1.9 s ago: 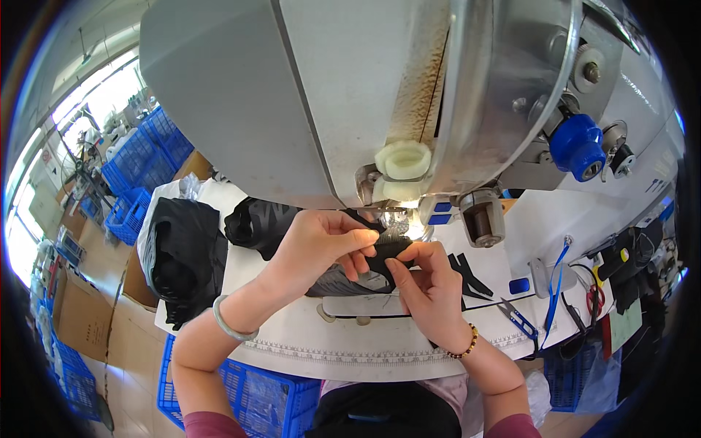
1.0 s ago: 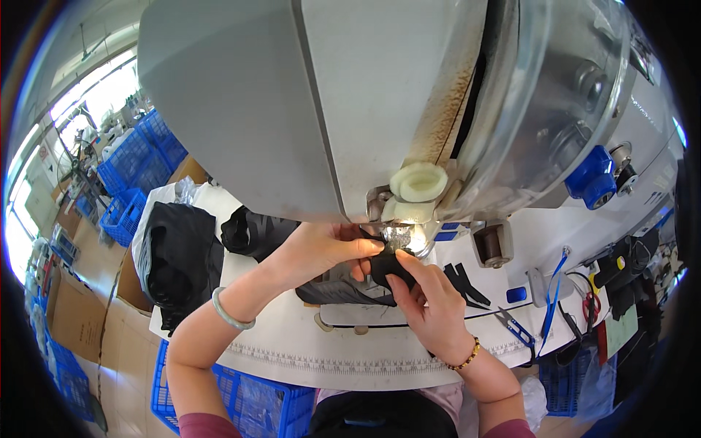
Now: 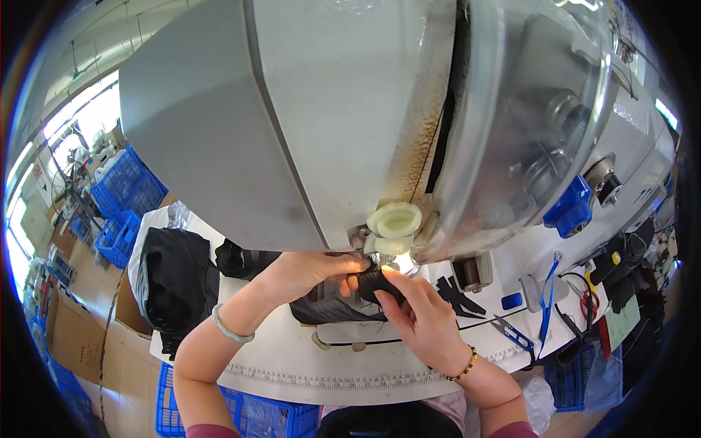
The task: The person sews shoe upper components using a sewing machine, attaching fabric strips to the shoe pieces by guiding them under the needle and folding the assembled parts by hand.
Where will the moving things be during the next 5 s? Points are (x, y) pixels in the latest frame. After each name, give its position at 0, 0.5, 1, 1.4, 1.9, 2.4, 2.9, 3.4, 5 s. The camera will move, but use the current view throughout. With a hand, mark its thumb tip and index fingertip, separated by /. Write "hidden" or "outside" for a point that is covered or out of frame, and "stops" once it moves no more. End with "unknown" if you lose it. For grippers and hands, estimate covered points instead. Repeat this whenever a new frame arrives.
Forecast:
black shoe upper: (345, 302) (347, 298) (346, 300) (345, 298) (312, 323) (274, 334) (279, 331) (279, 341) (180, 287)
black shoe upper: (241, 261) (241, 261) (241, 261) (241, 261) (241, 261) (241, 261) (241, 261) (241, 261) (276, 248)
black fabric strip: (373, 266) (367, 262) (366, 265) (364, 265) (326, 302) (283, 340) (309, 353) hidden hidden
left hand: (361, 258)/(363, 267) (357, 252)/(357, 266) (360, 252)/(356, 265) (357, 254)/(356, 264) (305, 341)/(299, 330) (296, 366)/(309, 365) (300, 345)/(302, 338) (323, 365)/(330, 357) (260, 252)/(242, 243)
right hand: (383, 302)/(388, 274) (381, 298)/(405, 287) (384, 300)/(410, 294) (383, 303)/(407, 297) (333, 337)/(330, 312) (304, 341)/(309, 333) (329, 368)/(313, 368) (321, 364)/(331, 344) (362, 355)/(352, 346)

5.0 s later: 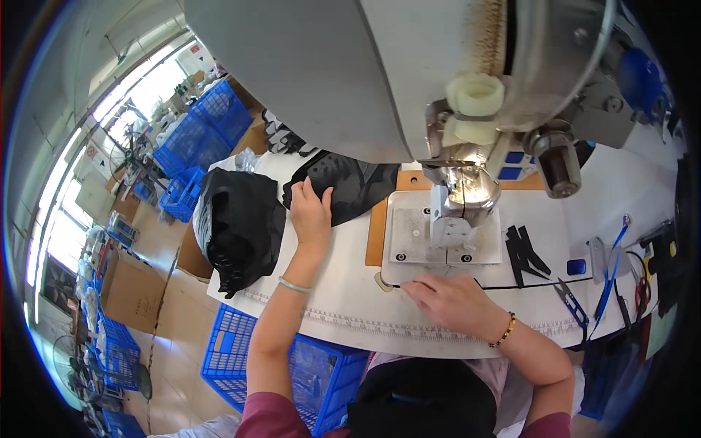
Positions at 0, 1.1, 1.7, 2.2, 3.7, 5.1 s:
black shoe upper: (345, 186) (414, 214) (444, 217) (437, 218) stops
black fabric strip: hidden hidden hidden (483, 297) (499, 284) (476, 287)
left hand: (328, 190)/(310, 181) (412, 180)/(409, 213) (425, 172)/(426, 185) (419, 320)/(419, 310) (477, 286)/(485, 271) (454, 290)/(455, 292)
right hand: (421, 301)/(413, 291) (442, 251)/(439, 245) (454, 238)/(481, 218) (491, 315)/(498, 308) (491, 289)/(496, 280) (481, 297)/(476, 282)

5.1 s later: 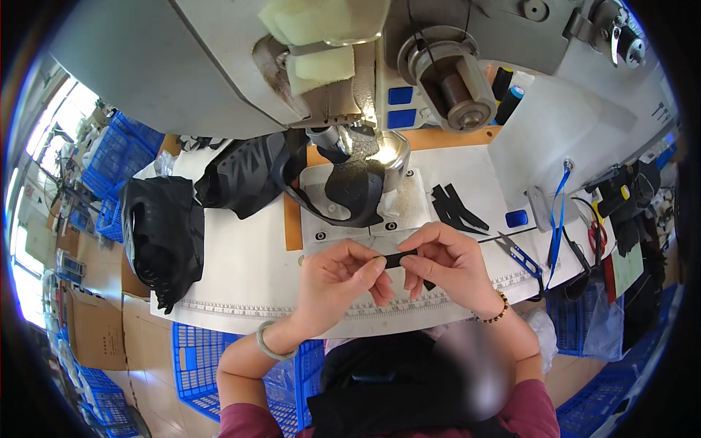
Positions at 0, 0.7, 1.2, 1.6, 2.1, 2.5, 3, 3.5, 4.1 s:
black shoe upper: (342, 188) (342, 188) (343, 211) (333, 218) (328, 215) stops
black fabric strip: (396, 260) (395, 253) (309, 185) (349, 172) (355, 168) (359, 169) (349, 168) (352, 168) (345, 166)
left hand: (380, 264)/(382, 265) (377, 256)/(380, 255) (284, 191)/(294, 189) (337, 167)/(336, 175) (340, 159)/(339, 173) (347, 164)/(345, 172) (338, 163)/(343, 159) (336, 156)/(345, 162) (333, 151)/(344, 161)
right hand: (411, 267)/(403, 251) (405, 268)/(396, 241) (365, 201)/(386, 200) (366, 206)/(388, 198) (367, 213)/(369, 169) (368, 211)/(370, 171) (361, 210)/(364, 171) (361, 210)/(373, 189) (366, 209)/(385, 193)

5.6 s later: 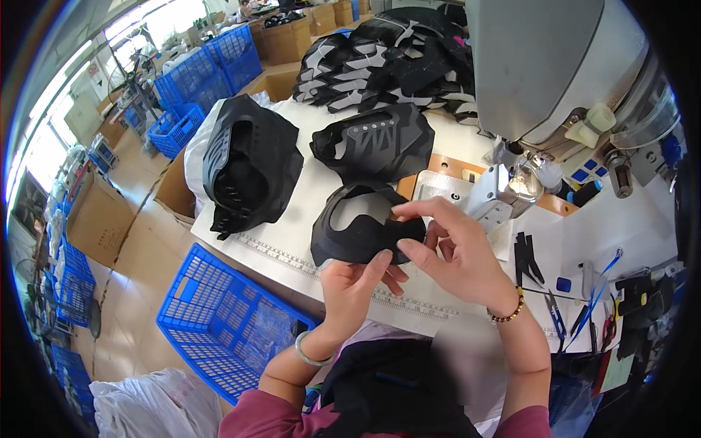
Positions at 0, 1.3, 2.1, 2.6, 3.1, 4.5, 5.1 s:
black shoe upper: (364, 228) (241, 157) (260, 163) stops
black shoe upper: (375, 142) (375, 142) (386, 149) (406, 143) (472, 203) (484, 199) (484, 199)
black fabric strip: hidden (489, 280) (489, 280) (489, 280) hidden (495, 287) (504, 276)
left hand: (386, 256)/(392, 248) (200, 155)/(206, 147) (366, 152)/(347, 133) (351, 159)/(365, 147) (453, 173)/(441, 193) (477, 284)/(502, 281) (500, 276)/(510, 264)
right hand: (407, 244)/(406, 231) (406, 318)/(396, 295) (435, 289)/(430, 279) (448, 271)/(457, 230) (482, 248)/(474, 250) (505, 300)/(502, 296) (508, 282)/(514, 274)

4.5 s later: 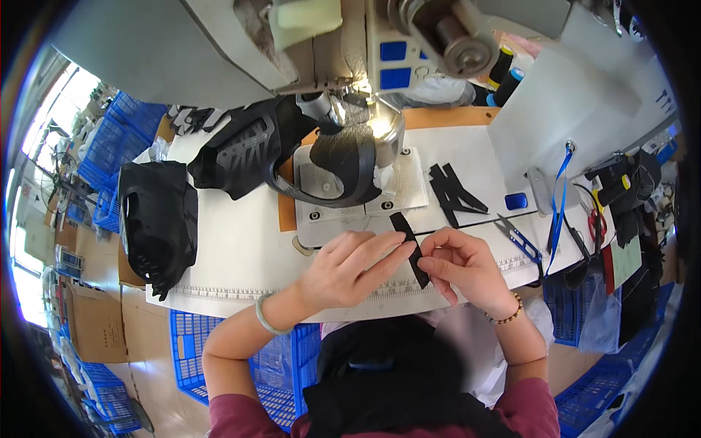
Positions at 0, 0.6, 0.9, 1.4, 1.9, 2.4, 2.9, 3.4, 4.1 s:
black shoe upper: (332, 166) (332, 166) (332, 166) (332, 166) (332, 166) (332, 166) (328, 180) (328, 189) (326, 189)
black fabric strip: (410, 250) (415, 233) (411, 236) (406, 242) (404, 250) (391, 237) (306, 134) (346, 147) (352, 147)
left hand: (384, 254)/(408, 244) (408, 236)/(410, 221) (400, 235)/(400, 223) (391, 245)/(394, 241) (384, 254)/(387, 254) (377, 246)/(376, 241) (290, 147)/(296, 155) (330, 138)/(328, 151) (336, 140)/(343, 138)
right hand: (425, 262)/(422, 257) (423, 240)/(427, 228) (417, 237)/(419, 218) (421, 248)/(416, 215) (413, 262)/(408, 236) (408, 244)/(410, 217) (363, 175)/(366, 169) (368, 191)/(371, 162) (365, 195)/(362, 146)

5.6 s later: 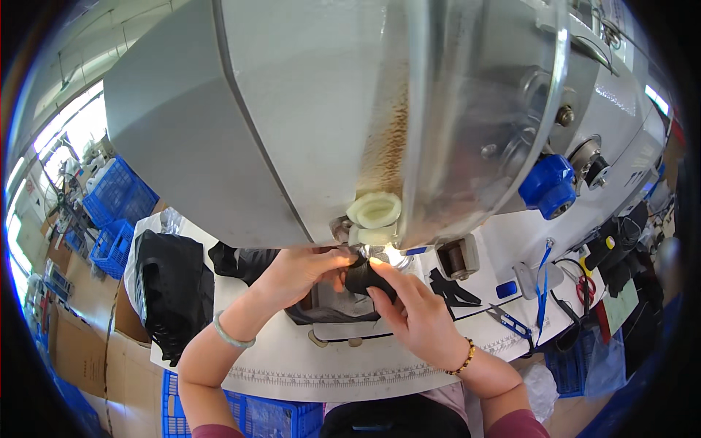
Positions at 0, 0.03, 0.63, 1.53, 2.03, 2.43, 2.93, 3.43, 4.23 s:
black shoe upper: (342, 296) (342, 296) (345, 296) (299, 341) (252, 343) (261, 340) (271, 342) (272, 343) (263, 344)
black fabric strip: (361, 261) (362, 260) (360, 257) (297, 317) (264, 346) (294, 361) (303, 363) (304, 377) (300, 382)
left hand: (349, 253)/(353, 254) (350, 251)/(353, 253) (352, 252)/(354, 254) (299, 345)/(296, 323) (288, 379)/(291, 371) (284, 357)/(286, 349) (297, 356)/(300, 349) (291, 382)/(305, 389) (295, 385)/(306, 386)
right hand: (376, 301)/(382, 279) (376, 300)/(385, 283) (381, 300)/(388, 282) (333, 324)/(334, 292) (282, 347)/(279, 333) (314, 368)/(306, 360) (330, 374)/(304, 379) (312, 371)/(303, 362) (308, 383)/(301, 376)

